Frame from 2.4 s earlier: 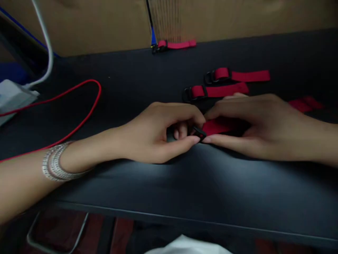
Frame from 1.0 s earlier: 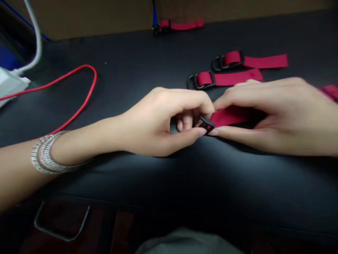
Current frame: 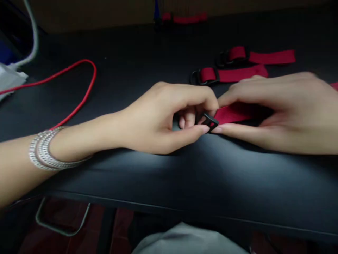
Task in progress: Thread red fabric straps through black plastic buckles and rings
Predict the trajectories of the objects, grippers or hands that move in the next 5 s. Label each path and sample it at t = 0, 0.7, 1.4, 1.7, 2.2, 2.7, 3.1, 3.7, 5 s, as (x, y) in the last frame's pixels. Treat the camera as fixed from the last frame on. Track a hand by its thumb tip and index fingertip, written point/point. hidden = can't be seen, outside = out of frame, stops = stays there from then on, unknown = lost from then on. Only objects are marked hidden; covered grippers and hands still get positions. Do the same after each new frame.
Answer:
left hand: (206, 131)/(213, 125) (205, 129)/(212, 123) (204, 128)/(211, 124) (204, 128)/(211, 123) (203, 131)/(211, 126) (207, 129)/(213, 123) (213, 127)/(208, 125) stops
right hand: (217, 124)/(213, 116) (220, 127)/(219, 116) (218, 128)/(216, 116) (218, 128)/(215, 116) (218, 128)/(216, 118) (218, 127)/(217, 118) (216, 126)/(214, 117) (218, 127)/(215, 125) (219, 126)/(214, 122)

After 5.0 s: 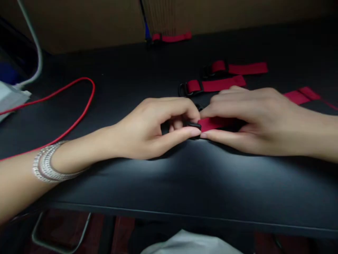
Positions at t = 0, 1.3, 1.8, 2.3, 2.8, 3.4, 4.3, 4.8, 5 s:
left hand: (198, 134)/(196, 129) (197, 135)/(197, 127) (197, 137)/(196, 131) (198, 140)/(196, 134) (198, 139)/(195, 134) (198, 138)/(195, 130) (178, 125)/(190, 124) (201, 140)/(195, 130) (197, 139)/(195, 132)

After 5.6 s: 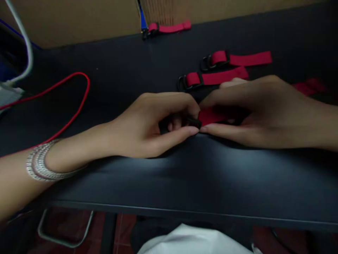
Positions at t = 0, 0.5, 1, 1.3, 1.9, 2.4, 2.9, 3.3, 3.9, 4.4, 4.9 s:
left hand: (197, 133)/(197, 127) (196, 133)/(198, 126) (196, 134)/(196, 126) (196, 131)/(197, 126) (197, 134)/(197, 126) (196, 131)/(198, 127) (196, 131)/(196, 126) (198, 130)/(199, 122) (196, 124)/(200, 122) (196, 128)/(187, 116) (195, 133)/(191, 124)
right hand: (203, 125)/(198, 118) (202, 125)/(198, 119) (202, 125)/(199, 118) (202, 125)/(198, 117) (202, 124)/(198, 118) (203, 127)/(199, 118) (203, 127)/(201, 120) (203, 128)/(200, 124) (203, 129)/(202, 125) (202, 133)/(200, 124) (203, 132)/(202, 124)

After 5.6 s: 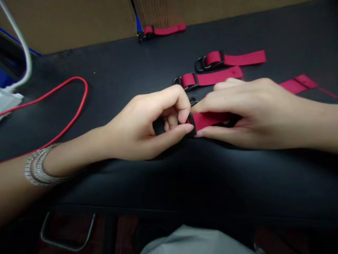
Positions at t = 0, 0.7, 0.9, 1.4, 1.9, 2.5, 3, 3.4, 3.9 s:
left hand: (193, 130)/(182, 128) (194, 136)/(181, 131) (193, 136)/(182, 132) (193, 136)/(181, 132) (195, 141)/(182, 133) (197, 141)/(182, 132) (200, 142)/(181, 131) (196, 138)/(182, 132) (194, 134)/(183, 132)

